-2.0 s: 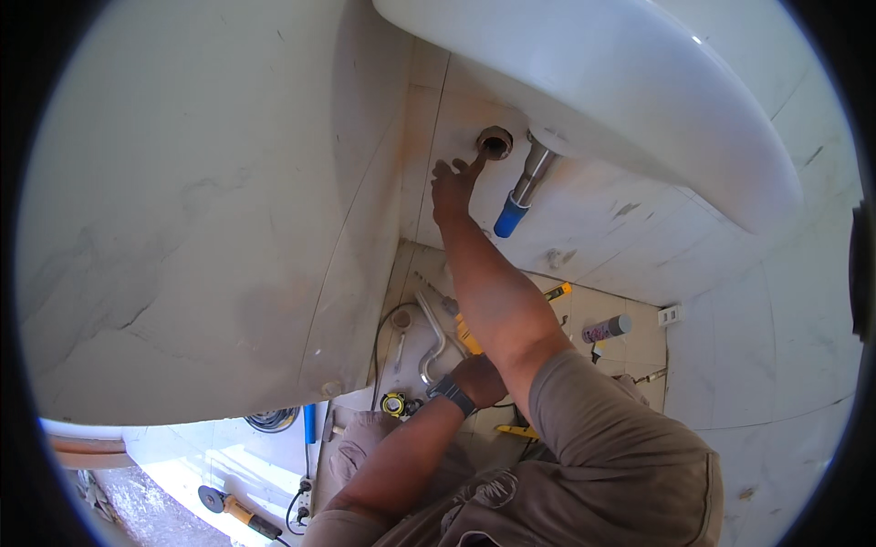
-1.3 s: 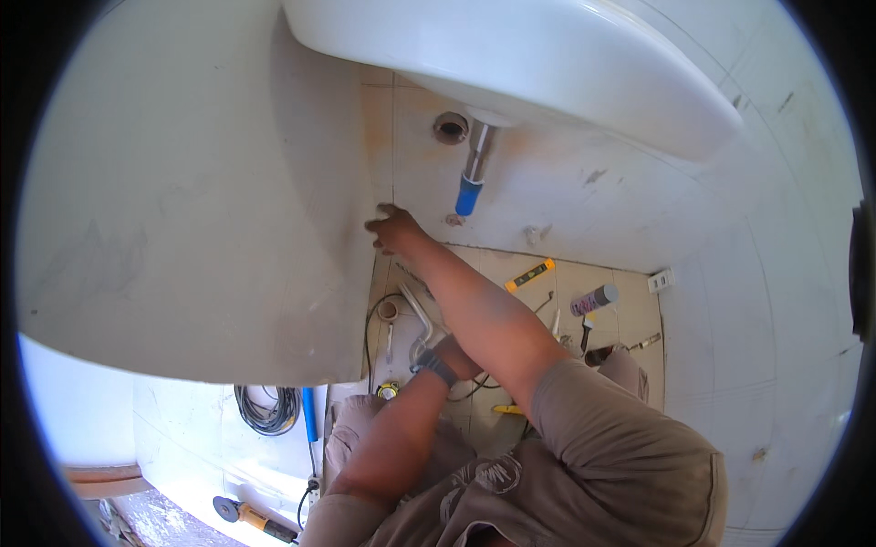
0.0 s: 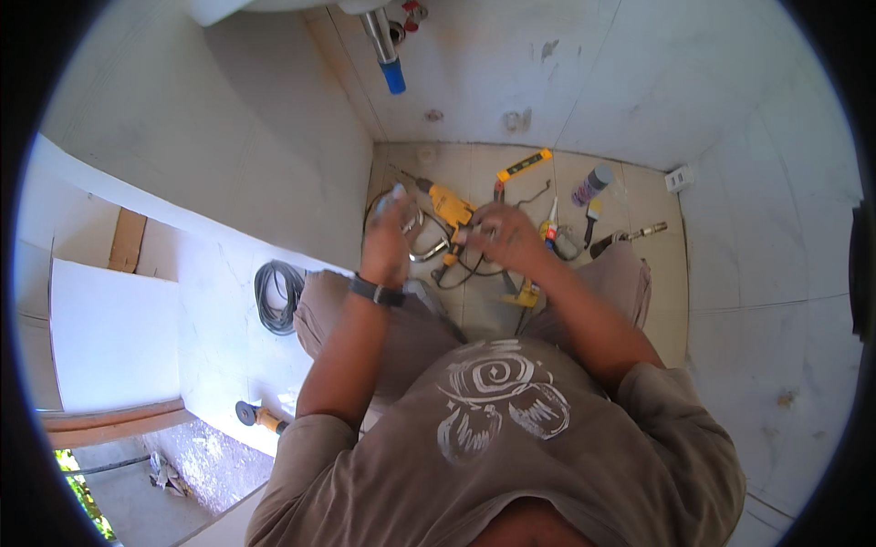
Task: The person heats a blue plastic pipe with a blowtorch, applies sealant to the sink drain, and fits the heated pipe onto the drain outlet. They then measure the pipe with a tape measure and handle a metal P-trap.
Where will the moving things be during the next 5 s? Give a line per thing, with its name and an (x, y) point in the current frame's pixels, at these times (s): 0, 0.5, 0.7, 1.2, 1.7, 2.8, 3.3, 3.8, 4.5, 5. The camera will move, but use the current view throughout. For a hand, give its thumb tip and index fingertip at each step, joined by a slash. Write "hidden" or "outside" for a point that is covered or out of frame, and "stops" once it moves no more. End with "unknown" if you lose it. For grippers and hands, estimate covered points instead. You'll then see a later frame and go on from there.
yellow and black tape measure: (382, 283) (382, 283) (382, 283) (382, 283) (382, 283) (394, 222) (433, 223) (462, 256) (469, 262) (460, 242)
short white pencil: (474, 228) (535, 208) (531, 220) (523, 243) (565, 206) (500, 235) hidden hidden hidden hidden
left hand: (396, 194)/(401, 190) (337, 192)/(351, 189) (346, 183)/(344, 174) (417, 233)/(409, 228) (375, 223)/(373, 217) (405, 229)/(378, 221) (421, 219)/(433, 218) (448, 242)/(447, 239) (456, 252)/(455, 244) (450, 250)/(444, 249)
right hand: (468, 238)/(476, 232) (523, 207)/(526, 215) (538, 197)/(541, 206) (510, 241)/(520, 228) (558, 204)/(565, 198) (501, 252)/(503, 226) (429, 246)/(465, 191) (450, 277)/(473, 204) (461, 232)/(480, 213) (453, 264)/(466, 208)

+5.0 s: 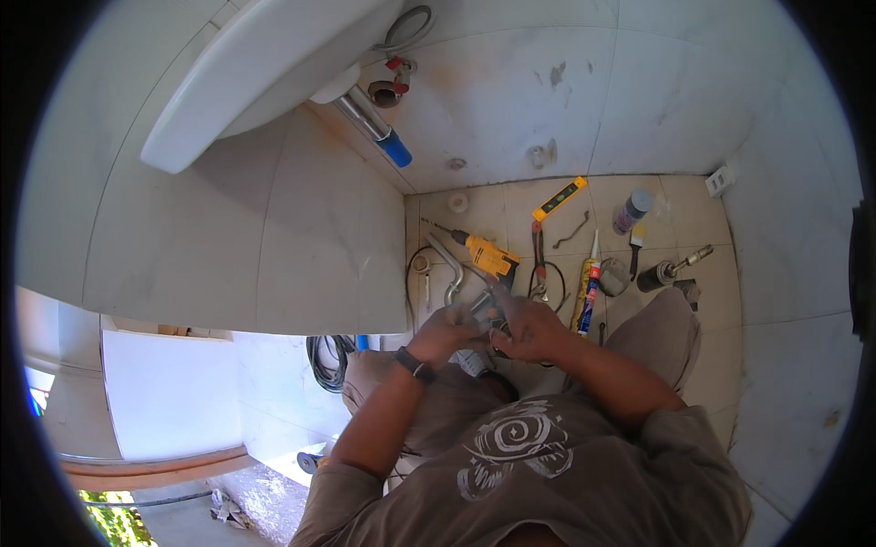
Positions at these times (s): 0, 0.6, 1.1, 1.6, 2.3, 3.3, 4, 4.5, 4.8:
yellow and black tape measure: (490, 317) (518, 360) (426, 282) (386, 234) (392, 221) (399, 228) stops
left hand: (483, 323)/(478, 320) (394, 247)/(384, 253) (406, 210)/(412, 213) (397, 183)/(406, 187) (410, 165)/(418, 169) (415, 163)/(423, 163) stops
right hand: (487, 338)/(495, 276) (510, 337)/(512, 319) (435, 239)/(427, 257) (410, 197)/(401, 210) (409, 190)/(396, 209) (411, 196)/(399, 215) stops

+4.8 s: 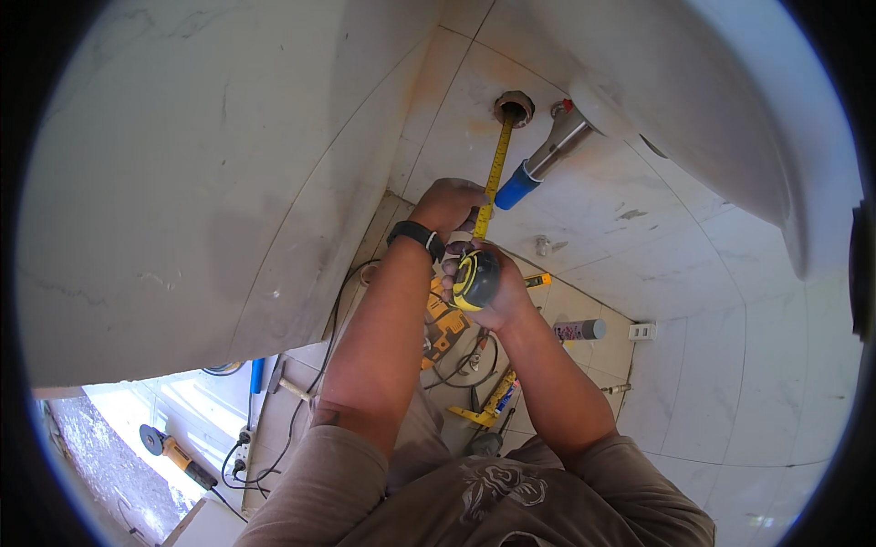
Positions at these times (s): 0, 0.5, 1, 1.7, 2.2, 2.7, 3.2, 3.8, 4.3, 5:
yellow and black tape measure: (476, 279) (476, 281) (477, 282) (478, 280) (480, 278) (480, 277) (478, 278) (479, 278) (439, 341) (488, 413)
left hand: (486, 196)/(488, 197) (486, 196)/(489, 198) (482, 194)/(490, 200) (483, 193)/(489, 198) (484, 195)/(486, 198) (486, 196)/(489, 199) (485, 193)/(490, 199) (484, 194)/(491, 201) (429, 275)/(420, 268) (379, 339)/(367, 332)
right hand: (478, 238)/(454, 248) (479, 241)/(454, 248) (479, 242)/(454, 249) (480, 241)/(454, 245) (480, 238)/(454, 246) (481, 237)/(456, 244) (481, 237)/(453, 245) (480, 238)/(454, 244) (446, 303)/(423, 310) (492, 385)/(484, 388)

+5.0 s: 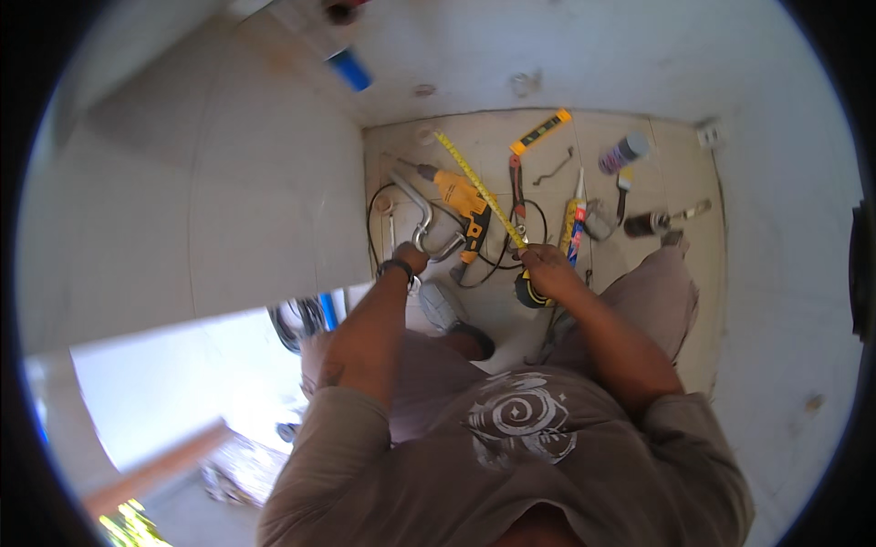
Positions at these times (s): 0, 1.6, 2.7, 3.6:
yellow and black tape measure: (530, 287) (568, 338) (390, 396) (384, 456)
chrome metal P-trap: (423, 227) (230, 436) (232, 456) (297, 426)
left hand: (426, 255)/(417, 253) (235, 441)/(217, 435) (222, 479)/(201, 462) (262, 444)/(270, 441)
right hand: (517, 254)/(519, 260) (550, 304)/(544, 270) (331, 385)/(347, 368) (355, 443)/(379, 441)

